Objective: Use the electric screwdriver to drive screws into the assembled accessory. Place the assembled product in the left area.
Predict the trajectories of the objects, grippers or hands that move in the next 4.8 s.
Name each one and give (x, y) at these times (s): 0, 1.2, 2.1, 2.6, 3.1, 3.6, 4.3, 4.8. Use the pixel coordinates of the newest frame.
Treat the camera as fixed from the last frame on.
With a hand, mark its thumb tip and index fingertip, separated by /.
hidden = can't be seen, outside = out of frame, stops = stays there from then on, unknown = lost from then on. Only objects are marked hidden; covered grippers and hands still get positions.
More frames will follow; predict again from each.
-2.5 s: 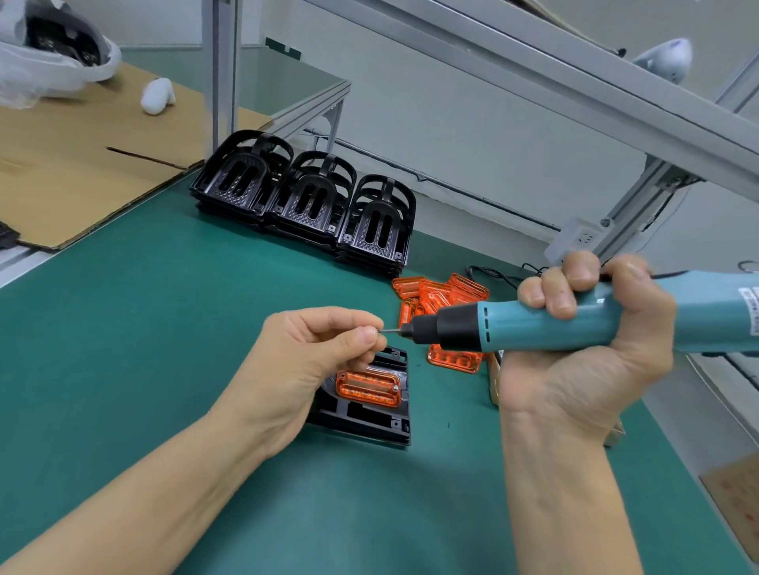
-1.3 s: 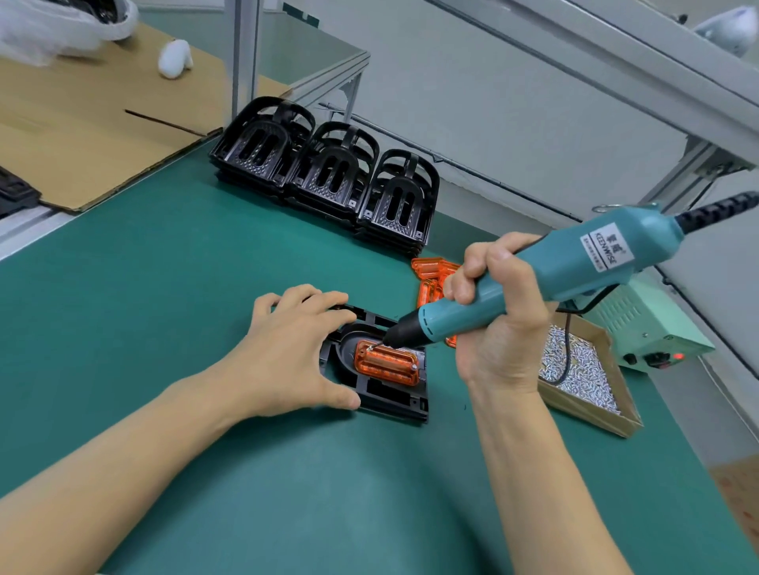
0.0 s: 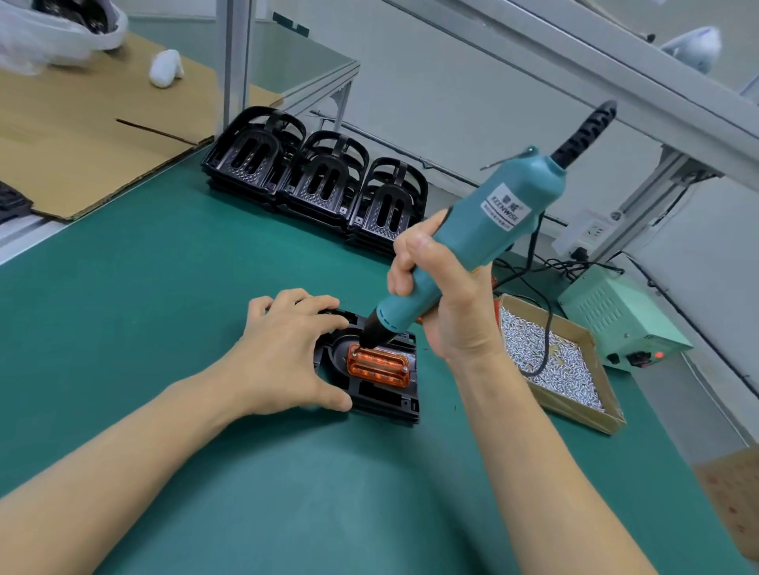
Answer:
teal electric screwdriver: (465, 245) (556, 307) (612, 365) (522, 415) (528, 425) (533, 433) stops
black base with orange reflector fitted: (365, 368) (347, 340) (303, 323) (300, 321) (299, 317) (313, 299) (251, 240) (79, 189)
left hand: (355, 409)/(356, 319) (332, 319)/(290, 311) (298, 272)/(295, 270) (298, 269)/(296, 271) (296, 264)/(295, 267) (303, 246)/(300, 239) (208, 222)/(180, 176) outside
right hand: (403, 238)/(417, 249) (498, 278)/(515, 295) (568, 294)/(566, 327) (465, 413)/(509, 402) (458, 413)/(490, 386) (391, 325)/(411, 275) (261, 241)/(279, 193) (48, 179)/(47, 132)

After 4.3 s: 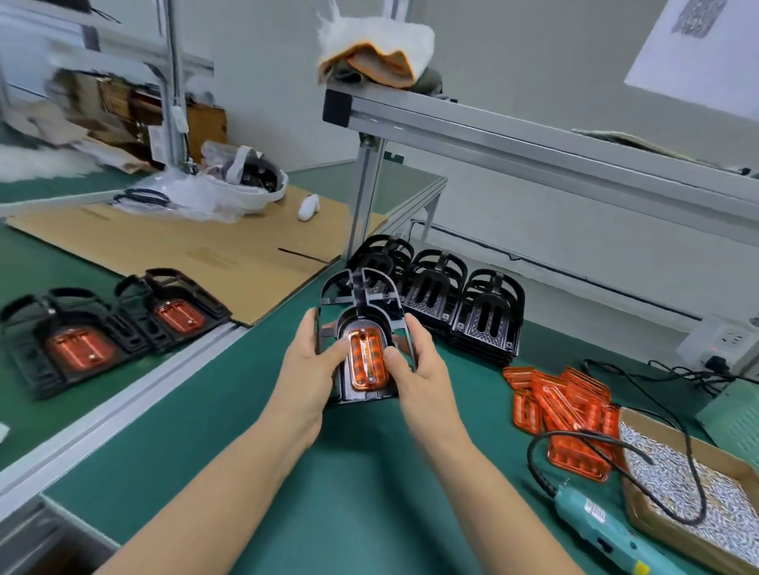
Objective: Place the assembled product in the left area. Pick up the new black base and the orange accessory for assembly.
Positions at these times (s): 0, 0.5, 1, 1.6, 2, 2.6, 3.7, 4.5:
black base with orange reflector fitted: (363, 338) (240, 297) (191, 291) (179, 302) (189, 297) (206, 305) stops
left hand: (349, 334)/(332, 299) (200, 296)/(180, 272) (151, 283)/(100, 265) (146, 300)/(94, 285) (152, 294)/(108, 278) (243, 278)/(211, 250) (463, 340)/(464, 306) (445, 286)/(410, 280)
right hand: (386, 349)/(400, 310) (253, 303)/(256, 272) (214, 301)/(198, 274) (194, 310)/(192, 280) (213, 308)/(206, 270) (331, 307)/(335, 275) (513, 345)/(518, 339) (545, 336)/(530, 347)

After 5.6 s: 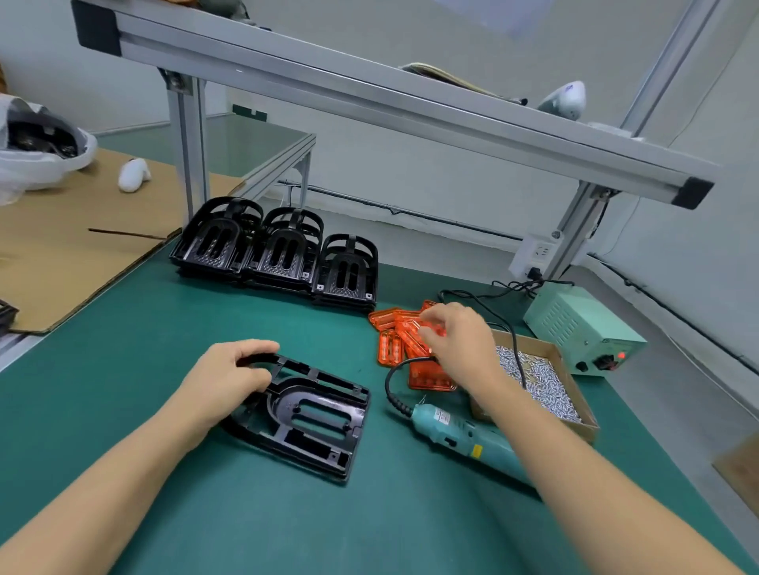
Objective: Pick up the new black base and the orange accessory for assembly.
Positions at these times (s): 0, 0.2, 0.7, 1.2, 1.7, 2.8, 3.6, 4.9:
black plastic base: (301, 413) (300, 413) (303, 416) (307, 426) (307, 426) (307, 426) (307, 426) (294, 434)
orange reflector: (434, 318) (434, 317) (430, 320) (394, 300) (374, 319) (341, 338) (326, 366) (319, 422)
left hand: (260, 383)/(283, 346) (262, 379)/(284, 347) (261, 373)/(282, 342) (370, 327)/(372, 296) (358, 332)/(366, 313) (317, 339)/(329, 335) (317, 351)/(335, 350) (285, 380)/(306, 374)
right hand: (423, 324)/(420, 316) (431, 336)/(433, 322) (422, 340)/(424, 323) (391, 316)/(397, 312) (394, 322)/(387, 311) (374, 338)/(370, 337) (353, 373)/(346, 326) (324, 438)/(328, 397)

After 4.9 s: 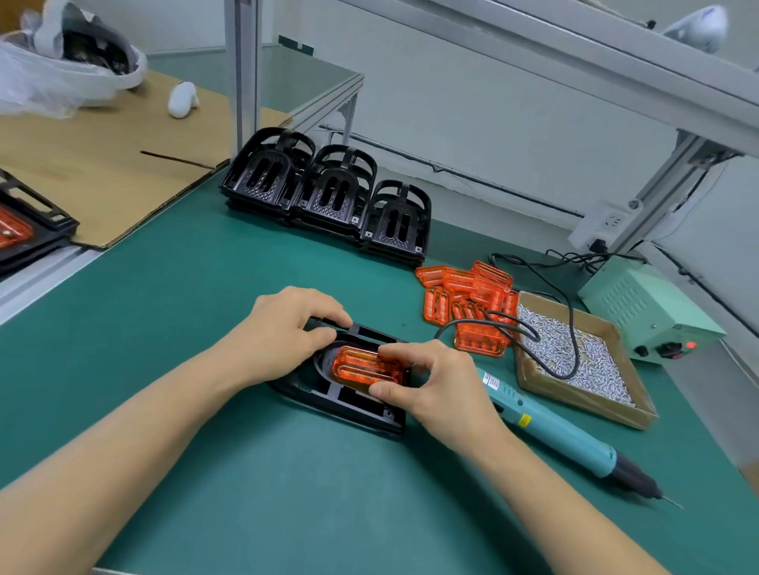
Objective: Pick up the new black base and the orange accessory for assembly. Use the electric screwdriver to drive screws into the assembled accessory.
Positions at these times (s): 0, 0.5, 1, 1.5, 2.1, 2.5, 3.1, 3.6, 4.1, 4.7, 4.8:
teal electric screwdriver: (551, 429) (551, 429) (551, 429) (551, 429) (568, 420) outside outside outside outside outside outside
black plastic base: (342, 377) (345, 372) (349, 374) (345, 370) (326, 359) stops
orange reflector: (368, 369) (371, 365) (375, 369) (383, 369) (417, 368) stops
small silver screw: hidden hidden hidden hidden hidden hidden hidden hidden (565, 339) (496, 334) (493, 335)
left hand: (334, 323)/(356, 320) (348, 357)/(364, 340) (357, 362)/(368, 347) (360, 358)/(371, 349) (419, 335)/(433, 333) (439, 289)/(454, 281) (545, 357)/(546, 358) (548, 356)/(547, 366) (564, 343)/(564, 343) (491, 347)/(497, 329) (488, 349)/(494, 332)
right hand: (369, 385)/(375, 346) (373, 382)/(376, 357) (379, 378)/(378, 344) (503, 313)/(495, 308) (541, 451)/(529, 386) (631, 392)/(630, 343) (755, 329)/outside (743, 343)/outside outside outside outside

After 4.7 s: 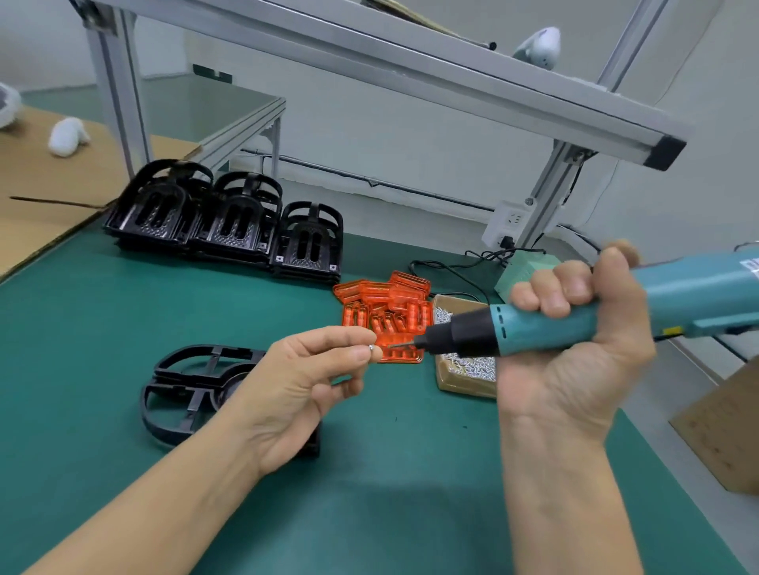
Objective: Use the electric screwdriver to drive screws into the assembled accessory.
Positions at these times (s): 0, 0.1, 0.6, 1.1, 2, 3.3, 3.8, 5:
teal electric screwdriver: (605, 311) (577, 308) (530, 312) (503, 318) (307, 304) (237, 285) (187, 289) (521, 284)
black plastic base: (219, 397) (219, 397) (219, 397) (219, 397) (241, 407) (236, 408) (233, 408) (263, 412)
orange reflector: (292, 397) (292, 397) (292, 397) (292, 397) (276, 404) (276, 404) (274, 404) (303, 411)
small silver screw: (375, 347) (370, 349) (362, 354) (356, 355) (299, 392) (288, 397) (276, 402) hidden
left hand: (369, 361)/(378, 341) (365, 364)/(373, 345) (356, 371)/(364, 352) (351, 362)/(360, 349) (301, 418)/(311, 395) (300, 419)/(309, 408) (300, 422)/(310, 411) (331, 433)/(335, 418)
right hand: (591, 254)/(608, 255) (572, 250)/(592, 252) (544, 253)/(566, 247) (516, 265)/(539, 253) (373, 285)/(389, 269) (316, 285)/(335, 272) (288, 296)/(300, 275) (521, 245)/(540, 251)

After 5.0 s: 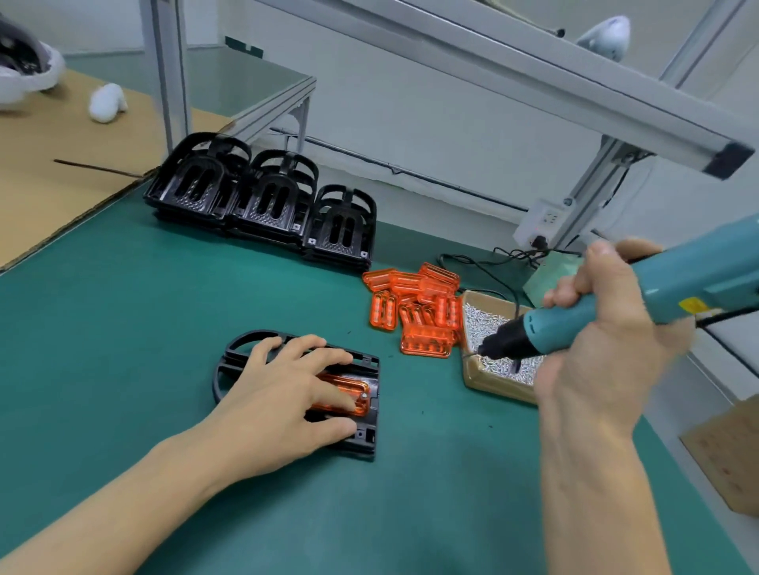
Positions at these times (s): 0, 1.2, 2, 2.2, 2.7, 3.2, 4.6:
teal electric screwdriver: (646, 294) (749, 364) (686, 341) (632, 322) (590, 306) (586, 304) (557, 303)
small silver screw: hidden hidden (419, 337) (390, 346) (366, 352) (368, 352) (357, 336)
left hand: (365, 421)/(367, 405) (482, 352)/(488, 358) (422, 351)/(429, 337) (391, 361)/(395, 344) (362, 363)/(374, 359) (363, 365)/(376, 355) (353, 344)/(362, 338)
right hand: (588, 248)/(609, 256) (667, 321)/(686, 335) (625, 294)/(652, 307) (588, 271)/(613, 288) (550, 255)/(571, 261) (543, 255)/(567, 261) (522, 263)/(539, 262)

